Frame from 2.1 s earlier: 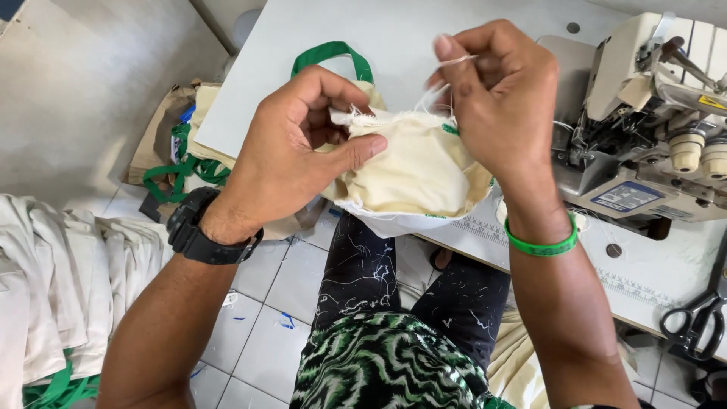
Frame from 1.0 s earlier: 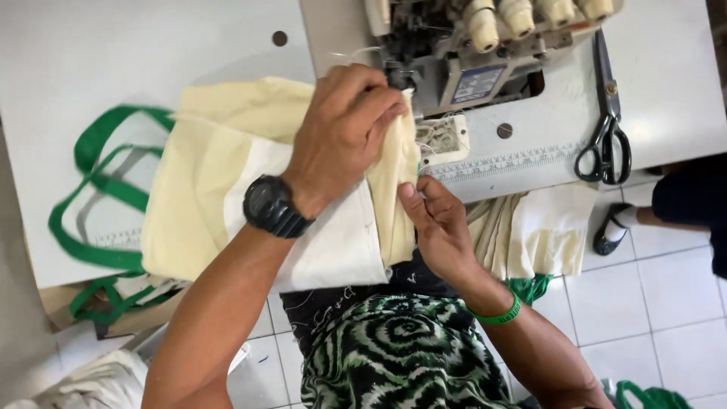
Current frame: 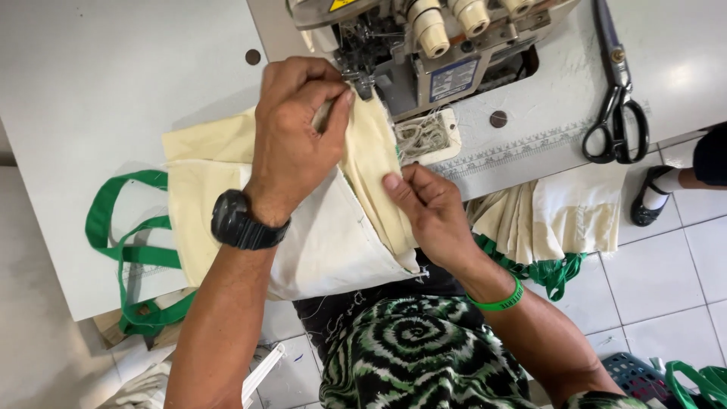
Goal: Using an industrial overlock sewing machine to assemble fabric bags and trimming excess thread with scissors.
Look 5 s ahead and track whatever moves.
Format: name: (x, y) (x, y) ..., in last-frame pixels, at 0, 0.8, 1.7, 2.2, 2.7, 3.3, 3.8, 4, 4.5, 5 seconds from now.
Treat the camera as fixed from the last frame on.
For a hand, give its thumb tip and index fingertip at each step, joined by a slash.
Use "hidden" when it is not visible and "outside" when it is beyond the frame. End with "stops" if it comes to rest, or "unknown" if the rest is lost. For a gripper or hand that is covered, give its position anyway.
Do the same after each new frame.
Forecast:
cream and white fabric bag with green handles: (290, 210) (301, 199) (300, 188) (293, 175) (276, 157) (253, 164) (233, 133) (228, 119) (217, 113) (223, 139)
left hand: (349, 93)/(348, 95) (333, 73)/(336, 65) (286, 43)/(287, 43) unknown
right hand: (385, 183)/(405, 208) (388, 177)/(421, 208) (386, 144)/(415, 183) (382, 149)/(405, 183) (385, 156)/(391, 177) (398, 211)/(418, 239) (382, 169)/(402, 198) (372, 150)/(380, 178) (415, 157)/(414, 171) (395, 153)/(394, 144)

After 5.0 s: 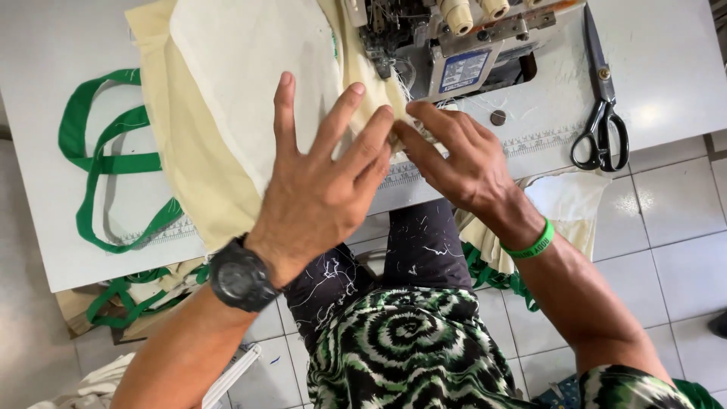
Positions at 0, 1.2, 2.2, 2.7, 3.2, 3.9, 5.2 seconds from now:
cream and white fabric bag with green handles: (244, 97) (235, 62) (216, 45) (209, 13) (186, 64) (158, 125) (173, 129)
black-handled scissors: (603, 99) (603, 99) (603, 95) (630, 191) (664, 255) (387, 172) (594, 83)
left hand: (391, 157)/(386, 133) (372, 114)/(376, 108) (360, 92)/(371, 69) (344, 63)/(360, 63) unknown
right hand: (404, 131)/(406, 119) (403, 111)/(395, 107) (593, 159)/(616, 121) (651, 247)/(629, 204) (697, 334)/(635, 262) (433, 202)/(415, 203) (577, 124)/(596, 101)

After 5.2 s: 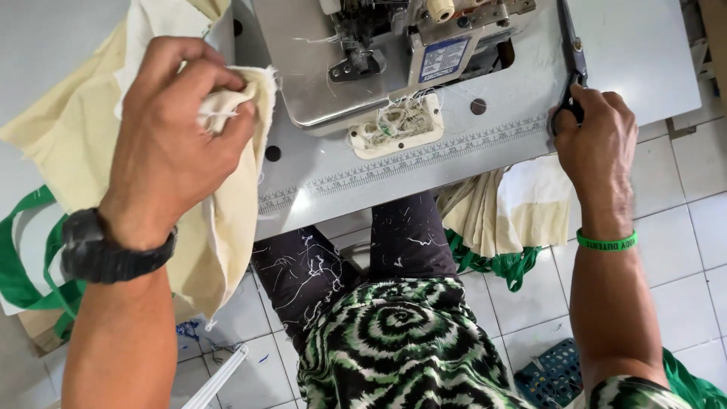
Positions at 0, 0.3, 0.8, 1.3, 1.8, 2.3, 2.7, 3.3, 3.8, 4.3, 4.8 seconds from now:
cream and white fabric bag with green handles: (136, 136) (134, 153) (255, 190) (257, 187) (275, 189) (284, 192) (273, 189) (292, 192) (299, 206) (308, 192) (310, 178)
left hand: (250, 107)/(235, 85) (261, 106)/(238, 101) (353, 102)/(335, 69) (344, 103)/(352, 65) (357, 97)/(343, 75) (352, 81)/(336, 66) (386, 221)/(365, 214) (313, 206)/(312, 202) (366, 112)/(350, 82) (349, 89)/(347, 61) (328, 57)/(329, 28)
right hand: (558, 110)/(576, 86) (413, 177)/(409, 150) (360, 148)/(350, 164) (363, 133)/(358, 133) (378, 122)/(376, 125) (375, 104)/(390, 138) (360, 142)/(374, 148) (384, 177)/(379, 179) (396, 179)/(398, 194) (393, 172)/(391, 185) (385, 133)/(386, 152)

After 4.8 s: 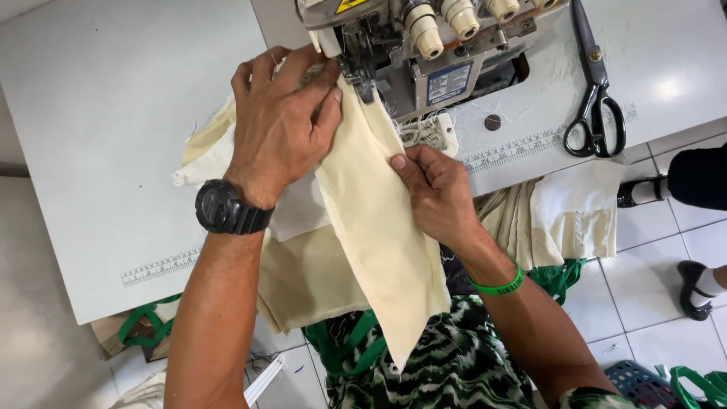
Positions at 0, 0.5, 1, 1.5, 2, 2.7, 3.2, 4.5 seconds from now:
cream and white fabric bag with green handles: (324, 204) (310, 197) (308, 198) (302, 177) (296, 163) (286, 158) (277, 140) (252, 104)
left hand: (335, 94)/(336, 68) (385, 171)/(356, 165) (371, 139)/(367, 130) (354, 115)/(356, 98) (342, 94)/(340, 65) (430, 276)/(393, 193) (356, 193)/(362, 178) (361, 162)/(372, 155)
right hand: (395, 158)/(397, 176) (398, 231)/(420, 242) (410, 236)/(432, 257) (392, 202)/(408, 227) (385, 169)/(400, 194) (403, 211)/(408, 221) (395, 207)/(391, 203) (387, 145)/(410, 130)

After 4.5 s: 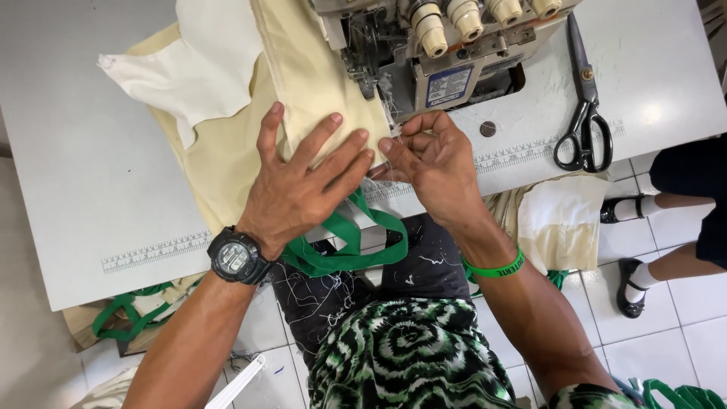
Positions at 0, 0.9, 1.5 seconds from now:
cream and white fabric bag with green handles: (250, 91) (212, 69) (201, 88)
black-handled scissors: (586, 100) (585, 104) (551, 254)
left hand: (355, 157)/(367, 150) (332, 135)/(348, 84) (312, 78)/(331, 46)
right hand: (383, 142)/(406, 129) (574, 165)/(606, 125) (595, 332)/(575, 267)

